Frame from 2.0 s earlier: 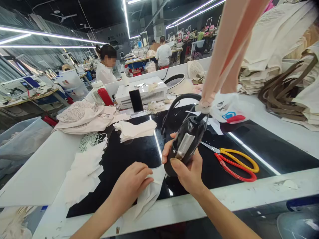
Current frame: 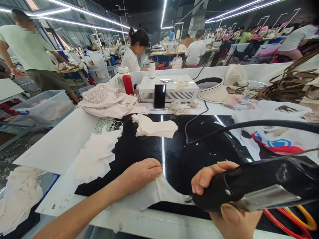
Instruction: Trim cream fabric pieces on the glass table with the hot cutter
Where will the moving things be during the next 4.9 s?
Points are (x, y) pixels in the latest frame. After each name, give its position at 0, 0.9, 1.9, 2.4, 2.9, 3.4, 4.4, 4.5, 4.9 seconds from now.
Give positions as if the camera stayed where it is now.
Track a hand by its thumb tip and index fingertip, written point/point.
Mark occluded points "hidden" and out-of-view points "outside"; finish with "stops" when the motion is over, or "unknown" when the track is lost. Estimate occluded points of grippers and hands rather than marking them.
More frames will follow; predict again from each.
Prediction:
black handheld hot cutter: (259, 186) (243, 162) (205, 146) (213, 151) (217, 153) (218, 156) (216, 157) (210, 158) (241, 162)
left hand: (159, 174)/(162, 175) (154, 180)/(159, 180) (153, 178)/(160, 179) (151, 179)/(155, 182) (151, 180)/(156, 180) (158, 191)/(162, 189) (155, 195)/(162, 192) (154, 195)/(162, 192) (160, 195)/(165, 193)
right hand: (223, 201)/(218, 166) (191, 165)/(197, 144) (167, 153)/(175, 138) (176, 161)/(182, 142) (181, 165)/(189, 145) (188, 172)/(196, 152) (184, 174)/(193, 153) (183, 175)/(193, 155) (212, 186)/(218, 158)

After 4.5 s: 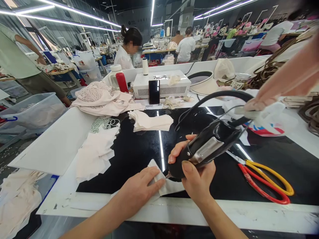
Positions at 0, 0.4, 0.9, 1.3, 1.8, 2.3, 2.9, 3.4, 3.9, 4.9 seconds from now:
black handheld hot cutter: (205, 146) (238, 149) (246, 157) (245, 157) (226, 154) (218, 151) (212, 149) (259, 120) stops
cream fabric piece: (159, 185) (158, 182) (148, 178) (146, 180) (145, 180) (146, 179) (144, 181) (148, 164) (152, 150) (152, 124)
left hand: (155, 184)/(162, 181) (161, 183)/(166, 181) (173, 186)/(176, 188) (168, 196)/(175, 191) (167, 193)/(175, 190) (167, 194)/(174, 189) (169, 190)/(170, 191) unknown
right hand: (180, 157)/(188, 140) (206, 162)/(210, 139) (210, 171)/(216, 148) (211, 171)/(215, 146) (196, 165)/(202, 146) (188, 163)/(194, 145) (188, 156)/(192, 138) unknown

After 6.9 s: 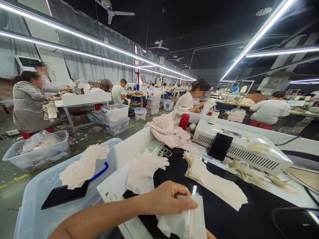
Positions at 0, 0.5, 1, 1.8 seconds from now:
cream fabric piece: (185, 219) (185, 223) (184, 225) (195, 217)
left hand: (198, 209)/(187, 210) (198, 203)/(184, 210) (195, 198)/(177, 201) outside

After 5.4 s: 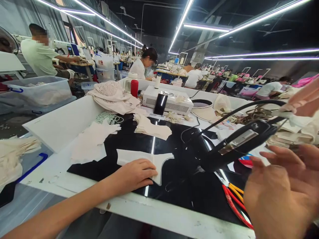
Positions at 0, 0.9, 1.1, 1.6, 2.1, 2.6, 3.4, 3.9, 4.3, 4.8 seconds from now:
black handheld hot cutter: (234, 145) (213, 146) (210, 149) (201, 150) (202, 153) (201, 153) (195, 155) (194, 155) (196, 154) (195, 153)
left hand: (154, 182)/(158, 176) (161, 177)/(160, 182) (160, 177)/(161, 183) (160, 179)/(161, 183) (161, 178)/(163, 181) (161, 178)/(163, 178) (159, 178)/(158, 183) stops
right hand: (261, 161)/(296, 145) (193, 149)/(211, 134) (191, 154)/(206, 137) (187, 157)/(202, 137) (185, 159)/(201, 139) (185, 159)/(200, 140) (184, 158)/(200, 142) (185, 159)/(200, 142) (188, 155)/(204, 140) (185, 154)/(200, 141)

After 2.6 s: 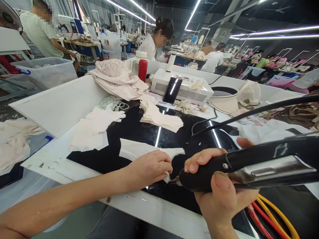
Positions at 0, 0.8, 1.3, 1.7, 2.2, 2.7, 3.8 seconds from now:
black handheld hot cutter: (254, 166) (246, 168) (245, 169) (249, 167) (246, 165) (248, 163) (291, 152)
cream fabric piece: (152, 151) (152, 152) (151, 151) (151, 151) (151, 151) (151, 151) (149, 163)
left hand: (167, 174)/(170, 174) (165, 175)/(164, 180) (164, 177)/(166, 180) (164, 176)/(165, 179) (165, 177)/(165, 180) (165, 177)/(165, 180) (163, 205)/(165, 200)
right hand: (213, 166)/(238, 140) (212, 165)/(238, 142) (214, 166)/(239, 143) (218, 160)/(245, 141) (213, 159)/(239, 141) (214, 158)/(238, 140) (245, 146)/(279, 133)

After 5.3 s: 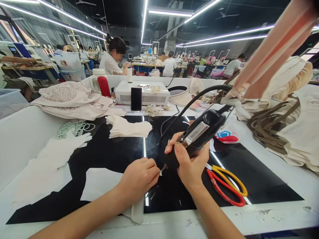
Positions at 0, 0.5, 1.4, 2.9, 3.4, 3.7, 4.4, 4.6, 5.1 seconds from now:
black handheld hot cutter: (197, 135) (197, 135) (197, 136) (202, 142) (205, 143) (199, 137) (196, 139) (196, 138) (195, 145)
left hand: (158, 171)/(156, 177) (160, 172)/(157, 179) (160, 174)/(157, 180) (144, 176)/(146, 181) (144, 180)/(153, 185) stops
right hand: (172, 142)/(187, 136) (174, 141)/(189, 137) (173, 142)/(190, 136) (176, 148)/(193, 136) (179, 147)/(196, 129) (176, 141)/(193, 123) (174, 140)/(190, 125) (173, 141)/(190, 124) (172, 149)/(188, 129)

